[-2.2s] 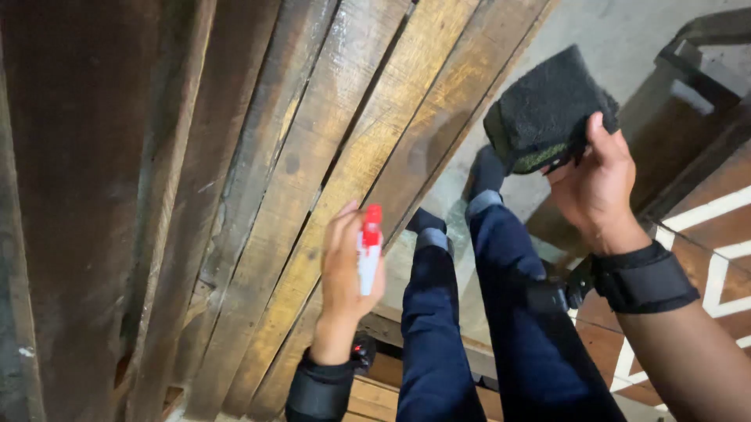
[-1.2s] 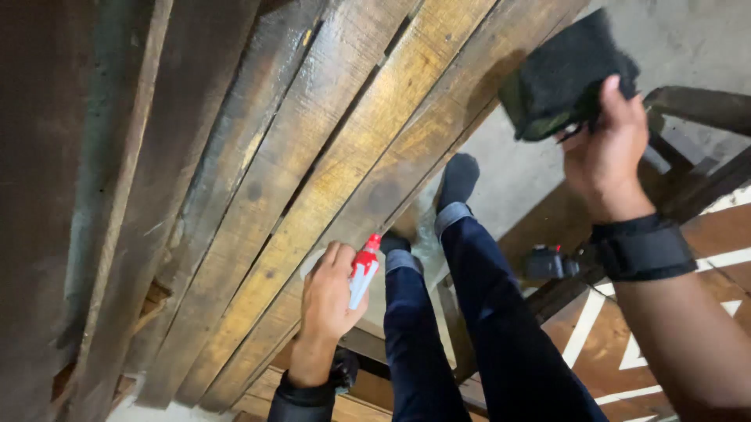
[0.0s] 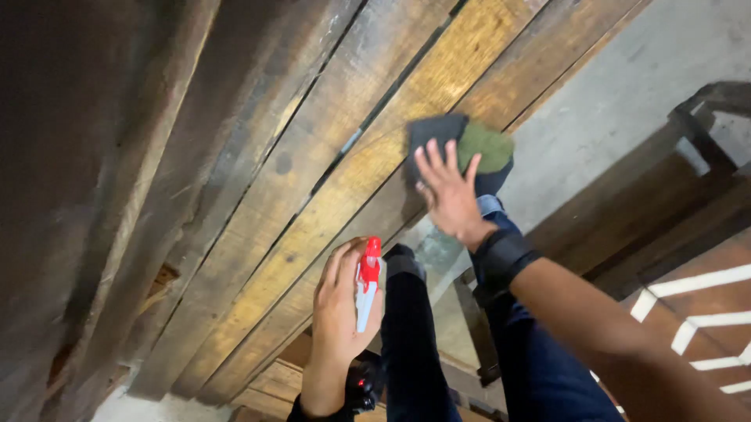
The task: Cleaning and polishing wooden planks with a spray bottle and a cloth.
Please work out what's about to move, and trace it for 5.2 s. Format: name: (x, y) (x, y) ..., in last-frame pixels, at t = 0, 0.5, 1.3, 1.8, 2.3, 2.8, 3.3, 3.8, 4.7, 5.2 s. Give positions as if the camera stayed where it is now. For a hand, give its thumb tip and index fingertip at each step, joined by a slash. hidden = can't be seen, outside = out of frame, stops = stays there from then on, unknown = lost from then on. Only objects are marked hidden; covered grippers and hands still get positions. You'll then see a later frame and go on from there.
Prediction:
white spray bottle with red nozzle: (367, 281) (298, 321) (338, 318) (399, 288) (392, 305) (302, 350) (296, 349) (349, 334) (397, 320) (366, 321)
dark grey and green cloth: (461, 152) (374, 241) (509, 72) (439, 105) (377, 133) (319, 160) (345, 255) (433, 252) (590, 158) hidden
left hand: (375, 279)/(366, 239) (305, 318)/(296, 282) (343, 313)/(336, 281) (406, 292)/(399, 248) (398, 307)/(392, 261) (308, 350)/(299, 308) (302, 348)/(292, 313) (352, 333)/(344, 302) (397, 324)/(388, 312) (373, 326)/(361, 317)
right hand: (421, 188)/(420, 149) (371, 280)/(345, 255) (494, 116)/(488, 87) unknown

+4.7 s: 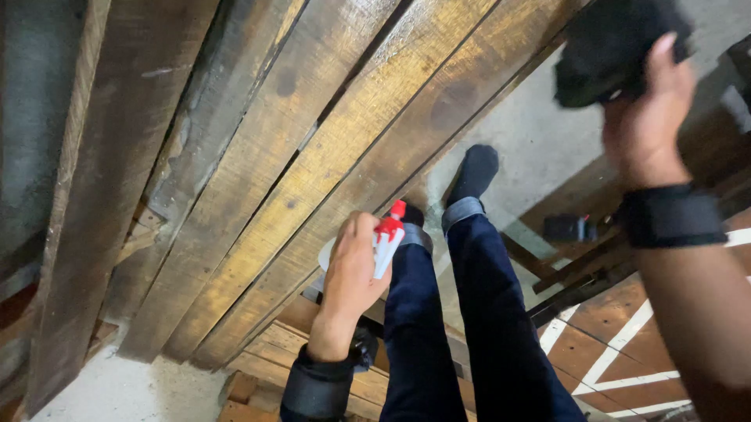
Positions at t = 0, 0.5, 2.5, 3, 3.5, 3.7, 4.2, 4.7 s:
white spray bottle with red nozzle: (385, 240) (351, 246) (339, 276) (313, 289) (267, 319) (280, 313) (346, 279) (328, 270)
dark grey and green cloth: (616, 49) hidden outside (352, 29) (298, 177) (343, 103) outside outside
left hand: (385, 247)/(375, 231) (359, 253)/(346, 242) (349, 285)/(331, 246) (323, 296)/(306, 258) (277, 324)/(262, 287) (288, 318)/(272, 281) (353, 289)/(333, 250) (334, 270)/(321, 262)

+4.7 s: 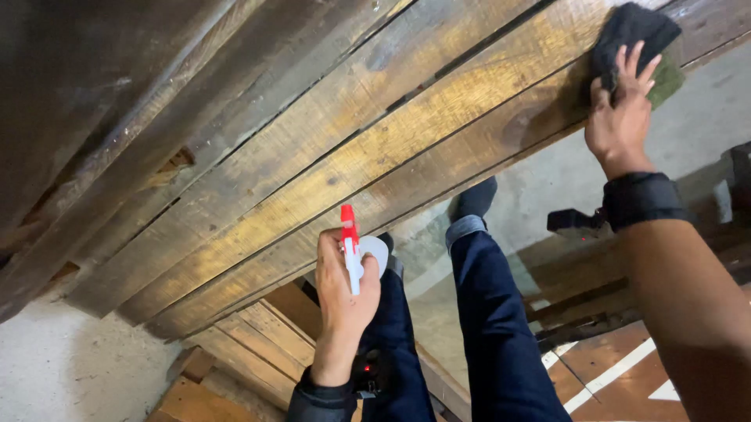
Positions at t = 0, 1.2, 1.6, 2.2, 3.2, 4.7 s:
white spray bottle with red nozzle: (357, 251) (342, 283) (255, 274) (225, 272) (231, 295) (340, 314)
dark grey and green cloth: (636, 56) (625, 43) (593, 19) (405, 11) (425, 75) hidden
left hand: (363, 252)/(352, 240) (344, 288)/(332, 271) (267, 276)/(248, 251) (237, 274)/(220, 242) (242, 296)/(227, 264) (345, 321)/(338, 283)
right hand: (594, 85)/(620, 46) (620, 41)/(610, 33) outside (330, 28)/outside (415, 117)/(401, 80) (587, 120)/(586, 119)

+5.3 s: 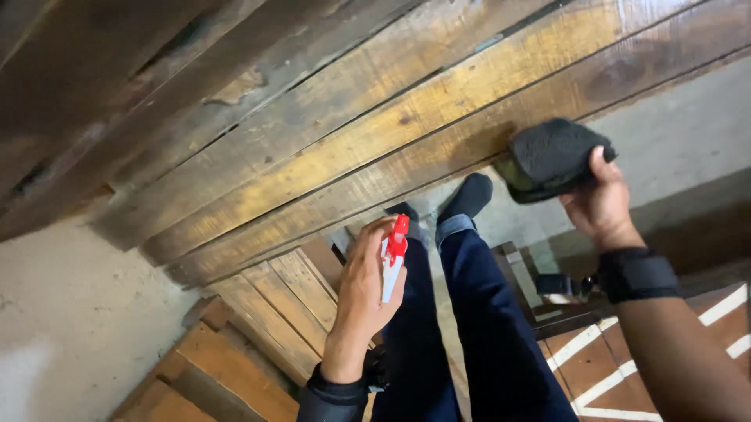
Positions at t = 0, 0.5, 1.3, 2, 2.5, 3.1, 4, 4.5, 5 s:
white spray bottle with red nozzle: (394, 254) (346, 270) (266, 270) (247, 271) (249, 263) (337, 293) (296, 283) (261, 282) (271, 281)
dark grey and green cloth: (554, 159) (503, 202) (370, 215) (374, 230) (394, 228) (469, 228) (418, 112) (339, 134) (374, 85)
left hand: (401, 263)/(393, 220) (355, 271)/(344, 234) (270, 269)/(266, 244) (253, 273)/(243, 254) (258, 261)/(247, 247) (339, 293)/(332, 272) (305, 292)/(296, 260) (272, 290)/(261, 258) (280, 288)/(271, 252)
right hand: (600, 146)/(573, 131) (514, 213)/(514, 180) (374, 230)/(379, 201) (374, 241)/(382, 215) (395, 239)/(404, 212) (471, 236)/(482, 210) (387, 152)/(376, 109) (352, 161)/(323, 144) (512, 28)/(511, 34)

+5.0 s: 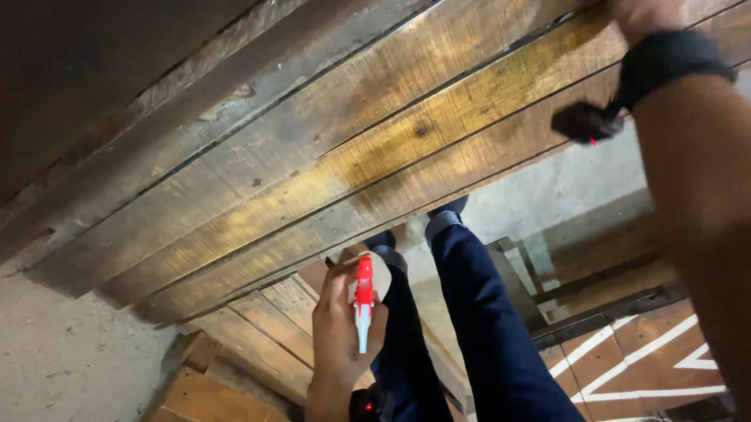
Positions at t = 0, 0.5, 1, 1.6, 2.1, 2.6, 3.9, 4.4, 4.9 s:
white spray bottle with red nozzle: (366, 297) (361, 286) (337, 304) (368, 343) (384, 341) (399, 328) (413, 278) (396, 300) (355, 329)
dark grey and green cloth: (431, 65) outside (334, 126) (597, 130) (423, 211) (386, 260) (656, 148) (629, 128) (497, 107)
left hand: (375, 303)/(363, 263) (375, 293)/(358, 254) (351, 310)/(331, 268) (374, 349)/(363, 315) (392, 349)/(382, 310) (406, 335)/(399, 299) (428, 274)/(401, 272) (405, 289)/(386, 284) (370, 324)/(345, 308)
right hand: outside/(568, 2) (420, 35)/outside (349, 171)/(307, 146) (568, 167)/(562, 131) (431, 258)/(400, 237) (404, 278)/(386, 260) (720, 164)/(679, 118) (679, 132)/(656, 89) (458, 109)/(465, 75)

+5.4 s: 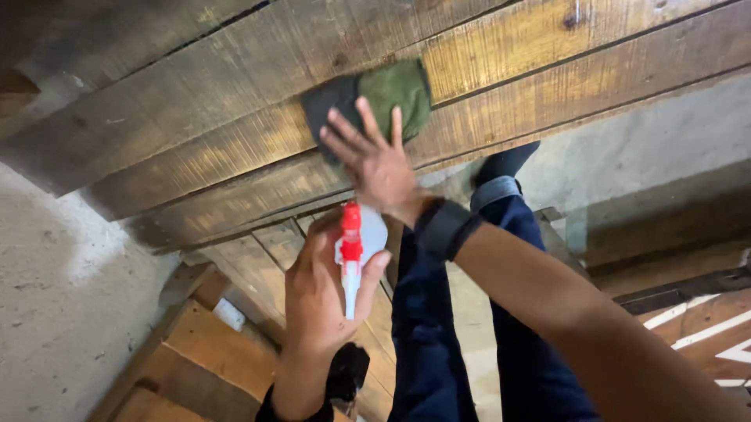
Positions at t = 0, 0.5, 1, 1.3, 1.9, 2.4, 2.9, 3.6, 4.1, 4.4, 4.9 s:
white spray bottle with red nozzle: (356, 250) (374, 267) (411, 259) (415, 256) (398, 211) (430, 191) (422, 198) (401, 240) (364, 270) (358, 286) (355, 296)
dark grey and green cloth: (367, 108) (503, 91) (651, 52) (543, 85) (518, 91) outside outside outside outside (469, 13) (400, 91)
left hand: (383, 258)/(351, 220) (403, 272)/(374, 233) (439, 270)/(409, 228) (445, 265)/(413, 224) (429, 204)/(386, 189) (463, 192)/(419, 188) (454, 186)/(416, 187) (426, 230)/(386, 209) (386, 265)/(345, 241) (378, 278)/(337, 255) (375, 287)/(333, 267)
right hand: (359, 167)/(330, 126) (509, 147)/(470, 129) (597, 115)/(597, 61) (507, 148)/(490, 109) (555, 110)/(549, 102) outside outside (458, 5)/outside (431, 33)/outside (419, 67)/(400, 10) (421, 157)/(385, 129)

